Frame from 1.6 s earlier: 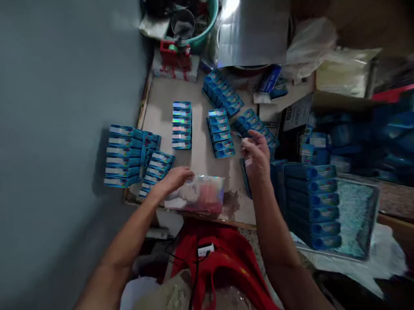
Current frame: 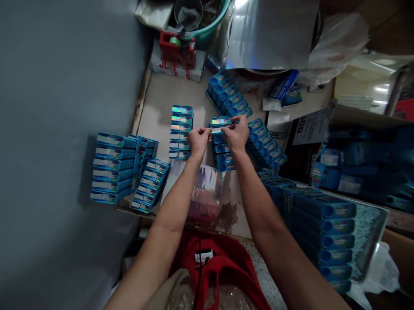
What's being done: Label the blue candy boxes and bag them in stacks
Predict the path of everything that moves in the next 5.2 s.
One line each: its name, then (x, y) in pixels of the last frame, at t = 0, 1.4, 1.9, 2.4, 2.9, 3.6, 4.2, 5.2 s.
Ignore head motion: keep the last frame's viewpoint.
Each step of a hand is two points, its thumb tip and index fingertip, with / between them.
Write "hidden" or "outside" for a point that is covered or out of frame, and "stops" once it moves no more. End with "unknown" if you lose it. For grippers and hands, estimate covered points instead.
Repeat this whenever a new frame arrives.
holographic sticker sheet: (197, 191) (195, 197) (198, 204) (200, 202) (198, 205) (202, 198) stops
holographic label strip: hidden hidden hidden hidden hidden (187, 201) (213, 173) (220, 139)
holographic label strip: hidden hidden hidden hidden hidden hidden (221, 191) (227, 149)
left hand: (213, 128)/(211, 131) (178, 175)/(184, 171) (191, 178)/(192, 172) (186, 173)/(186, 174) (179, 180)/(180, 181) (177, 178)/(180, 177) (206, 163)/(207, 170) (214, 140)/(210, 143)
right hand: (224, 129)/(231, 120) (201, 170)/(198, 163) (207, 185)/(200, 182) (191, 179)/(188, 171) (185, 184)/(183, 174) (189, 201)/(190, 203) (218, 173)/(221, 175) (228, 135)/(235, 135)

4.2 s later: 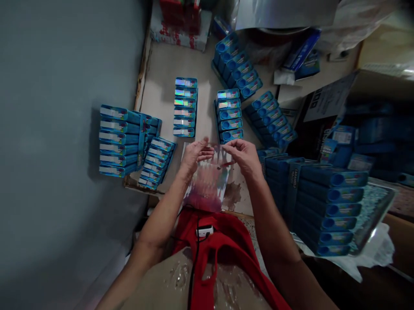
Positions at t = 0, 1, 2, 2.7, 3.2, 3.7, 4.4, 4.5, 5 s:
holographic label strip: (217, 147) (224, 115) (228, 115) stops
holographic label strip: (224, 164) (231, 127) (226, 125) (229, 125) stops
left hand: (210, 137)/(210, 147) (218, 118)/(214, 120) (219, 124)/(216, 128) (214, 142)/(217, 139) (200, 155)/(204, 153) (197, 159)/(199, 158) (196, 161)/(196, 161) stops
right hand: (222, 146)/(225, 149) (232, 112)/(240, 111) (233, 122)/(241, 118) (243, 128)/(250, 125) (217, 165)/(212, 160) (203, 164)/(201, 159) (201, 171)/(200, 160) (200, 170)/(199, 159) (200, 175)/(197, 166)

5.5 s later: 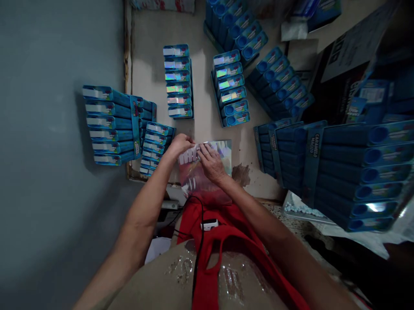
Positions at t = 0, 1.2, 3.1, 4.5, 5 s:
left hand: (194, 147)/(194, 146) (194, 146)/(195, 145) (223, 109)/(219, 113) (228, 118)/(223, 125) unknown
right hand: (202, 160)/(196, 152) (201, 164)/(199, 161) (236, 107)/(245, 106) (238, 117)/(243, 110) (248, 109)/(248, 98)

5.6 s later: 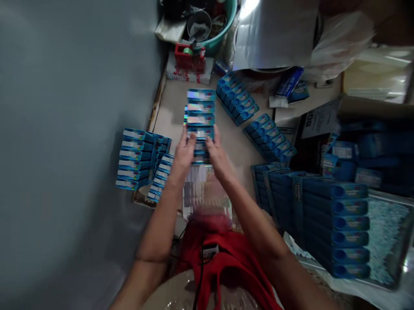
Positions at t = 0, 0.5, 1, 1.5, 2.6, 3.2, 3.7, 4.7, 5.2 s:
holographic sticker sheet: (207, 195) (207, 195) (207, 195) (209, 195) (188, 208) (188, 209) (187, 205) (187, 204) hidden
bundle of six blue candy boxes: (201, 123) (189, 119) stops
bundle of six blue candy boxes: (237, 98) (237, 98) (232, 96) (224, 134) (233, 174) stops
holographic label strip: (197, 107) (186, 100) stops
holographic label strip: (197, 120) (185, 111) stops
holographic label strip: (198, 133) (184, 124) stops
holographic label strip: (213, 151) (183, 135) stops
holographic label strip: (213, 161) (182, 145) stops
holographic label strip: hidden hidden hidden hidden hidden hidden hidden (232, 174) (233, 165)
left hand: (195, 133)/(191, 123) (182, 158)/(176, 152) (190, 197)/(186, 193) (204, 177)/(201, 164) (184, 187)/(181, 192) (181, 185)/(184, 184) (180, 188)/(183, 187) (222, 158)/(220, 161) (222, 150)/(220, 152)
right hand: (205, 137)/(210, 123) (230, 147)/(237, 140) (232, 108)/(248, 85) (222, 146)/(239, 128) (192, 189)/(188, 186) (191, 183)/(190, 180) (187, 200)/(188, 199) (235, 159)/(236, 161) (234, 151)/(236, 153)

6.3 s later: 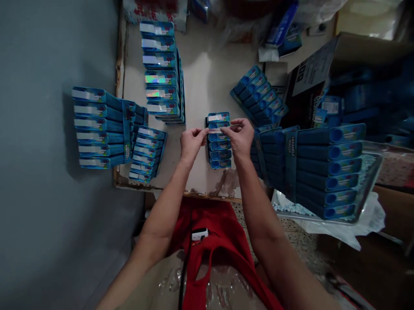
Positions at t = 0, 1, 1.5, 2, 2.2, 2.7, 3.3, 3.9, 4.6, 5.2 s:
holographic sticker sheet: hidden hidden hidden hidden (149, 238) (137, 252) (184, 197) (184, 185) (177, 181) (169, 176)
left hand: (211, 128)/(206, 135) (212, 139)/(211, 138) (166, 207)/(164, 203) unknown

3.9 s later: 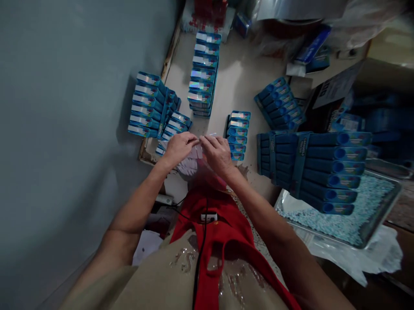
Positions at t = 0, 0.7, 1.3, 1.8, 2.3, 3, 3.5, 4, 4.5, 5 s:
holographic sticker sheet: (201, 162) (195, 157) (188, 153) (186, 147) (186, 147) (186, 147) (186, 147) (186, 147) (189, 149) (191, 156)
holographic label strip: hidden hidden (225, 148) (236, 139) (232, 130) (235, 129) stops
holographic label strip: hidden hidden (235, 169) (243, 153) (240, 143) (240, 140) (234, 140) stops
left hand: (197, 141)/(198, 145) (199, 139)/(200, 143) (200, 135)/(202, 127) (234, 137)/(227, 142) (226, 129)/(224, 133) (235, 133)/(232, 136) (230, 138)/(225, 142) (229, 137)/(224, 138) (198, 133)/(199, 131) (195, 140)/(193, 140)
right hand: (203, 149)/(199, 139) (205, 147)/(204, 139) (232, 149)/(237, 156) (244, 135)/(246, 141) (238, 129)/(239, 132) (242, 121)/(251, 130) (243, 138)/(251, 139) (240, 139)/(249, 136) (248, 144)/(255, 143) (218, 147)/(214, 146)

